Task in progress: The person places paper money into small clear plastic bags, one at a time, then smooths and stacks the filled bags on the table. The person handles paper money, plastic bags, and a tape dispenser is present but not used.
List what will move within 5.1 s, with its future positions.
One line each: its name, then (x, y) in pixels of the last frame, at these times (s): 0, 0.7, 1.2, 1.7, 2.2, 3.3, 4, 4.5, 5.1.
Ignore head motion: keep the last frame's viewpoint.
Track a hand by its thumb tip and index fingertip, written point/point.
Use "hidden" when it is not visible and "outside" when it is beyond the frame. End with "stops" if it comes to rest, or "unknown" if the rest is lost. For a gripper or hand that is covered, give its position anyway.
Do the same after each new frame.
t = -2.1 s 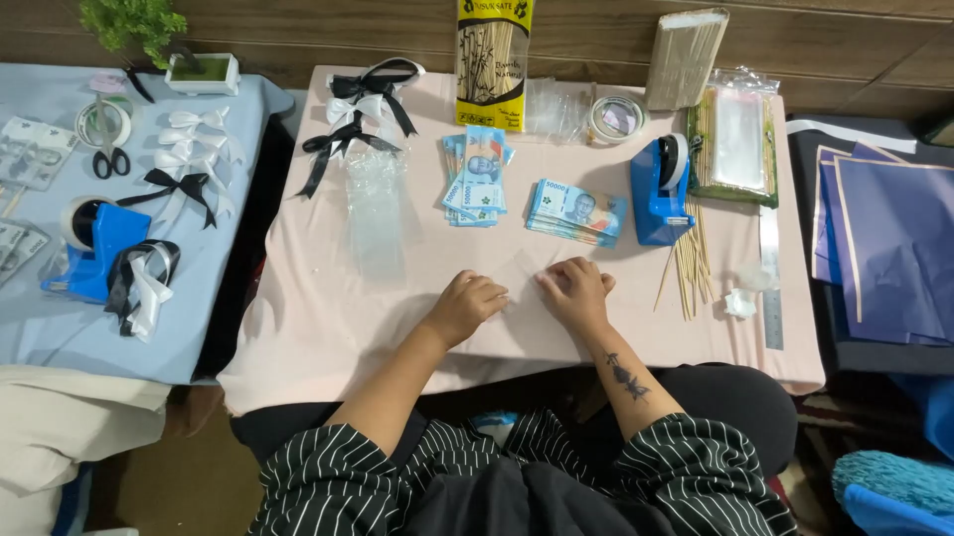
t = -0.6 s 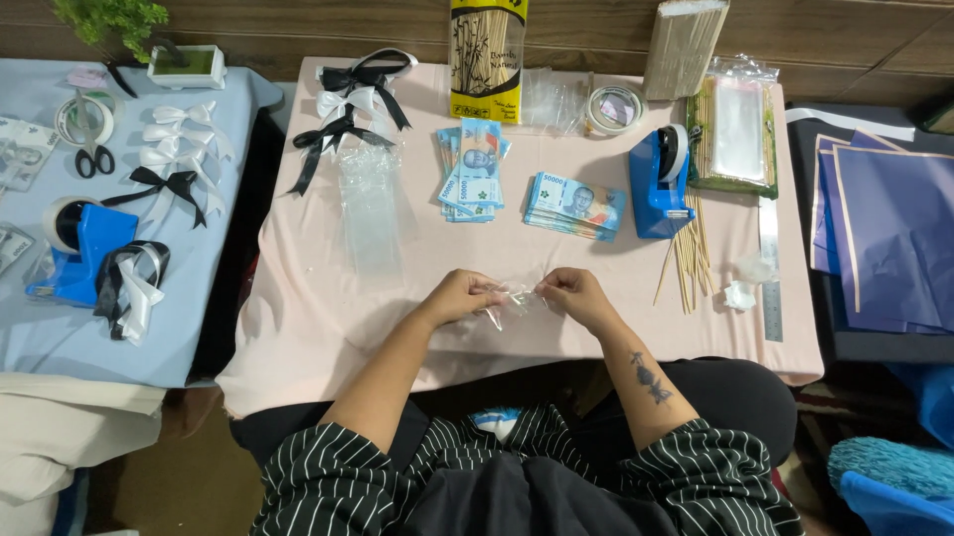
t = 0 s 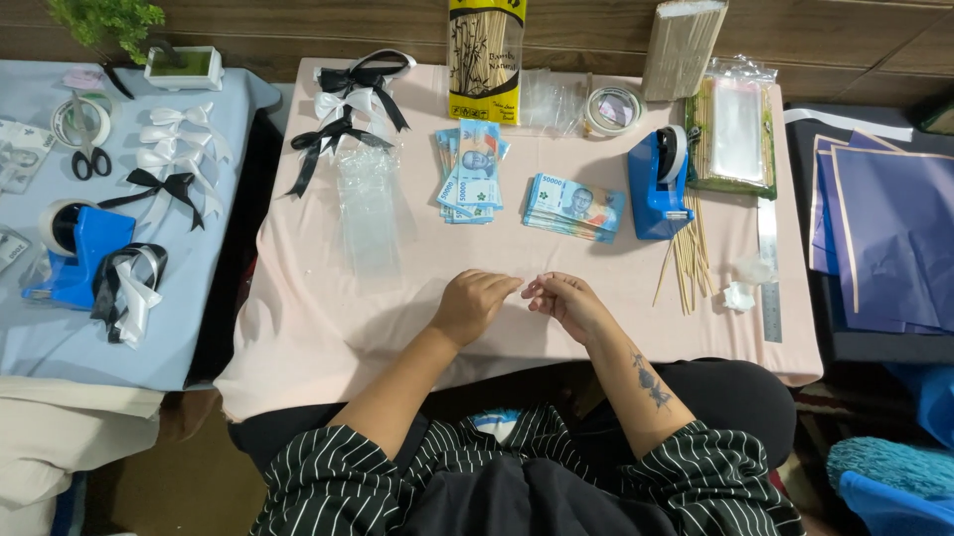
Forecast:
clear plastic bag: (495, 313) (485, 327) (477, 308) (466, 304) (461, 307) (455, 309) (449, 318) (454, 323) (481, 312)
blue 50000 banknote: (578, 201) (578, 201) (578, 201) (577, 210) (561, 242) (544, 266) (534, 293) (522, 296) (511, 300)
left hand: (510, 291)/(521, 282) (492, 318)/(501, 293) (496, 292)/(497, 284) (489, 286)/(488, 277) (490, 285)/(487, 274) (487, 287)/(483, 275) (484, 304)/(483, 297) (489, 307)/(486, 294) (497, 311)/(497, 298)
right hand: (539, 276)/(531, 284) (530, 291)/(531, 286) (544, 272)/(542, 264) (606, 242)/(597, 233) (591, 253)/(613, 245) (576, 274)/(576, 262) (566, 289)/(563, 277) (558, 294)/(554, 281) (547, 297)/(543, 276)

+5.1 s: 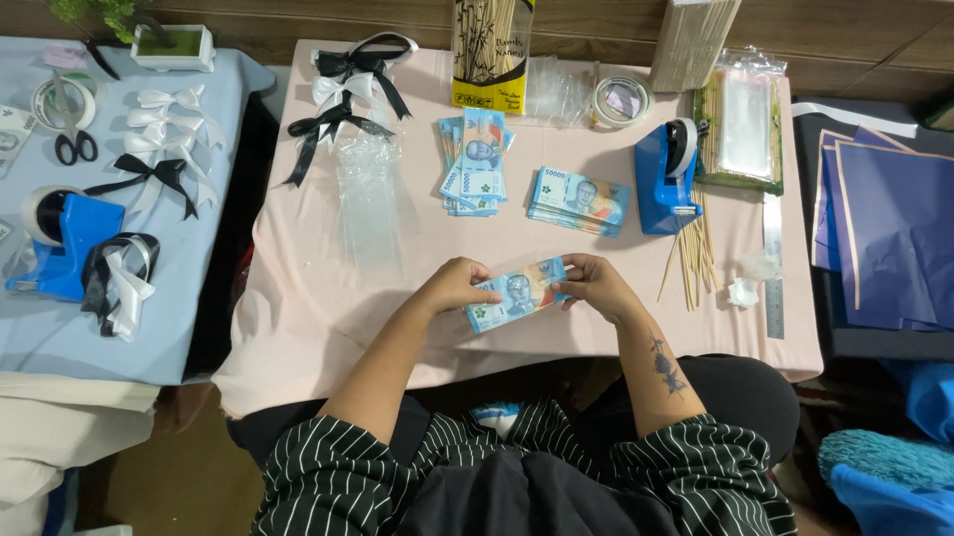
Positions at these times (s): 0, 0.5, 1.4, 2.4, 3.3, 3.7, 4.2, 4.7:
clear plastic bag: (484, 305) (507, 256) (510, 250) (514, 251) (520, 263) (523, 264) (518, 257) (525, 261)
blue 50000 banknote: (516, 293) (524, 256) (518, 252) (517, 251) (522, 263) (525, 264) (519, 257) (525, 261)
left hand: (501, 305)/(499, 291) (504, 264)/(498, 245) (504, 261)/(486, 250) (503, 259)/(488, 255) (509, 267)/(494, 258) (510, 267)/(492, 256) (502, 264)/(486, 256) (509, 265)/(492, 256)
right hand: (551, 290)/(546, 269) (556, 266)/(557, 254) (550, 268)/(554, 262) (544, 270)/(554, 242) (557, 261)/(560, 256) (545, 273)/(552, 257) (546, 268)/(550, 262) (534, 273)/(544, 266)

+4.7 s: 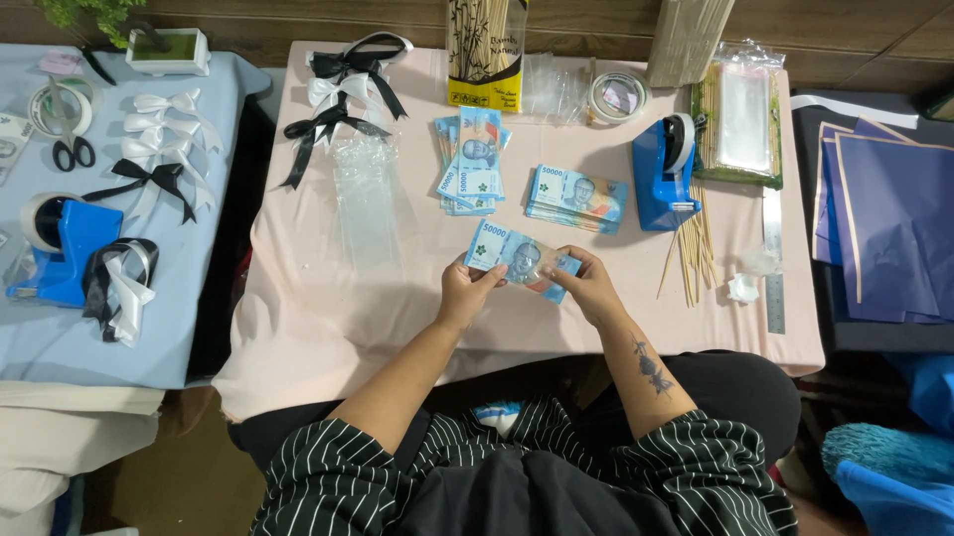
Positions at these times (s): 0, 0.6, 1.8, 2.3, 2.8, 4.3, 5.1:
clear plastic bag: (522, 261) (515, 254) (523, 253) (524, 254) (517, 249) (524, 263) (487, 276)
blue 50000 banknote: (522, 261) (513, 254) (523, 253) (524, 254) (517, 249) (524, 263) (484, 276)
left hand: (507, 264)/(490, 256) (509, 262)/(495, 263) (505, 257)/(490, 252) (489, 252)/(479, 241) (470, 246)/(463, 237) (479, 284)/(489, 291) (500, 289)/(506, 262)
right hand: (531, 273)/(541, 264) (532, 273)/(541, 266) (564, 264)/(571, 260) (567, 263)/(576, 256) (607, 243)/(582, 242) (532, 277)/(541, 246) (504, 298)/(515, 261)

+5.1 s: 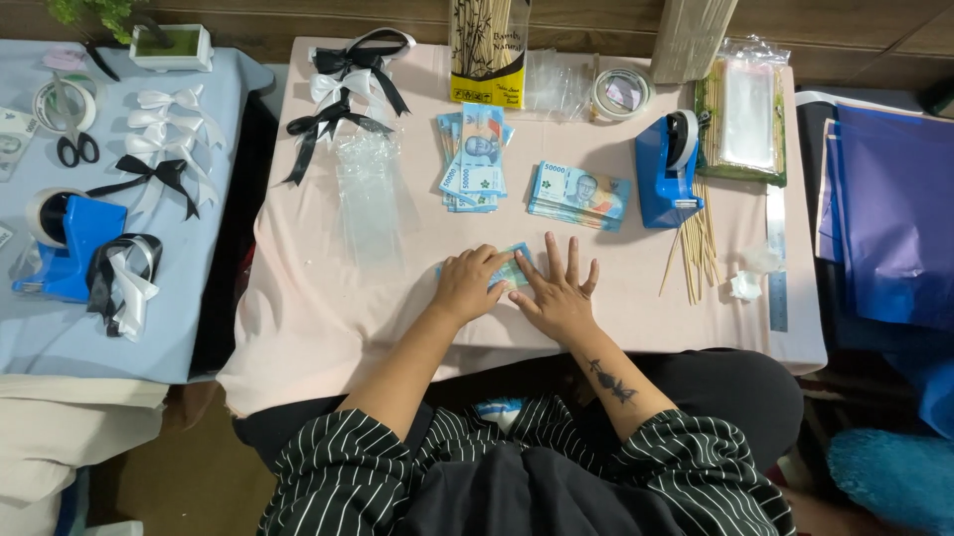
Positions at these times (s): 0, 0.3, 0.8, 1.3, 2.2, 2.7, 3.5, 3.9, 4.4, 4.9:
clear plastic bag: (490, 271) (490, 271) (489, 271) (490, 271) (486, 271) (489, 271) (496, 273) (516, 294) (491, 237) (483, 159)
blue 50000 banknote: (487, 271) (487, 271) (488, 271) (489, 271) (486, 271) (489, 271) (496, 273) (516, 294) (491, 237) (483, 159)
left hand: (503, 285)/(509, 258) (504, 286)/(515, 256) (504, 286)/(516, 253) (504, 287)/(516, 252) (505, 287)/(515, 251) (504, 289)/(513, 249) (495, 282)/(501, 281) (492, 283)/(492, 278) (465, 238)/(475, 229) (462, 154)/(464, 152)
right hand: (507, 293)/(518, 256) (531, 279)/(557, 236) (512, 301)/(535, 246) (509, 308)/(526, 251) (504, 315)/(517, 263) (514, 326)/(524, 290) (535, 305)/(533, 279) (554, 282)/(557, 274) (563, 258)/(566, 251) (563, 260)/(568, 250)

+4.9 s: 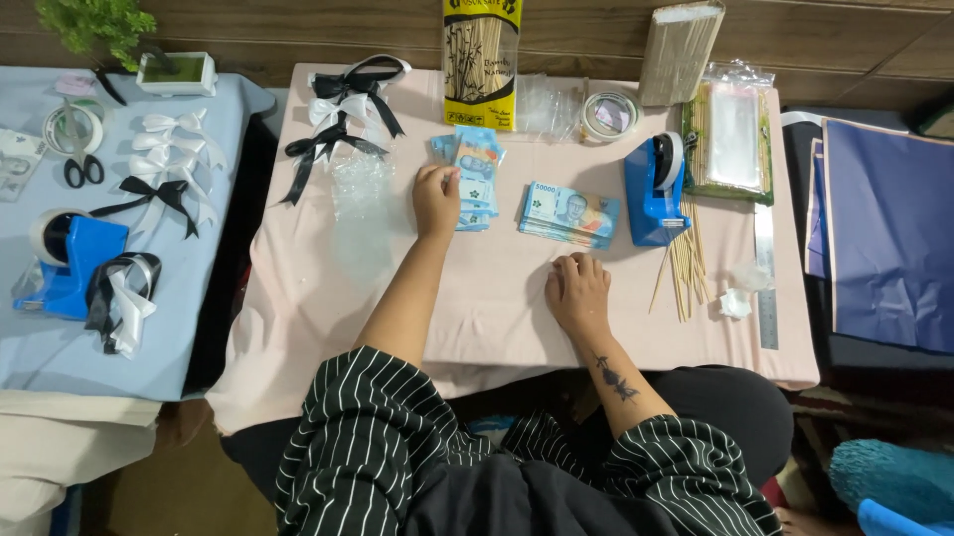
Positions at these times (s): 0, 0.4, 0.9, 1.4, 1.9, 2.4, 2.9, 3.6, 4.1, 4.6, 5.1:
clear plastic bag: hidden hidden (362, 226) (470, 260) (504, 289) (510, 287) (508, 285) (512, 289) (500, 285) (498, 289) (492, 297)
left hand: (454, 174)/(455, 172) (462, 201)/(462, 186) (374, 277)/(376, 266) (460, 282)/(464, 285) (494, 312)/(503, 300) (493, 310)/(504, 300) (493, 311)/(503, 302) (489, 304)/(502, 295) (477, 274)/(481, 265) (506, 328)/(512, 278) (493, 306)/(510, 274)
right hand: (553, 276)/(558, 267) (552, 276)/(556, 265) (552, 276)/(558, 265) (553, 274)/(558, 266) (518, 303)/(535, 296) (531, 300)/(541, 283) (532, 297)/(534, 299) (551, 281)/(550, 282) (539, 284)/(537, 287) (535, 284)/(530, 287) (525, 290)/(523, 264)

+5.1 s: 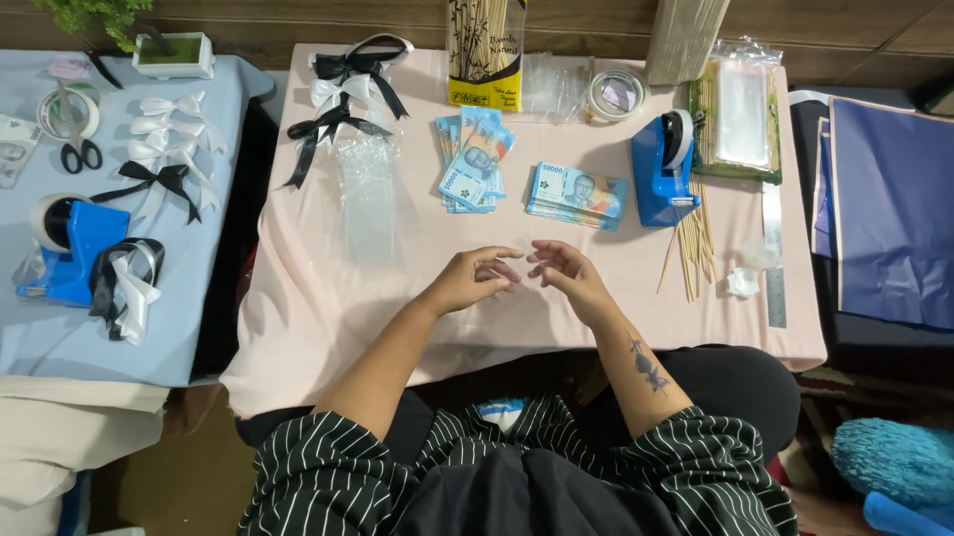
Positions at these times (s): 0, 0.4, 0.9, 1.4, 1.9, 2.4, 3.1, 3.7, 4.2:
clear plastic bag: (504, 278) (496, 277) (489, 282) (471, 283) (468, 291) (462, 296) (460, 299) stops
blue 50000 banknote: (578, 191) (578, 191) (578, 191) (577, 202) (575, 219) (577, 238) (544, 258) (538, 275) (537, 274)
left hand: (505, 287)/(522, 255) (468, 283)/(471, 255) (494, 269)/(495, 264) (491, 267)/(488, 260) (493, 268)/(488, 259) (493, 266)/(487, 258) (490, 268)/(486, 261) (493, 286)/(488, 281) (491, 284)/(489, 280)
right hand: (538, 271)/(535, 246) (535, 270)/(539, 263) (543, 259)/(544, 252) (595, 231)/(594, 225) (594, 237)/(622, 225) (603, 251)/(607, 245) (572, 259)/(572, 249) (569, 266)/(565, 257) (567, 268)/(563, 258)

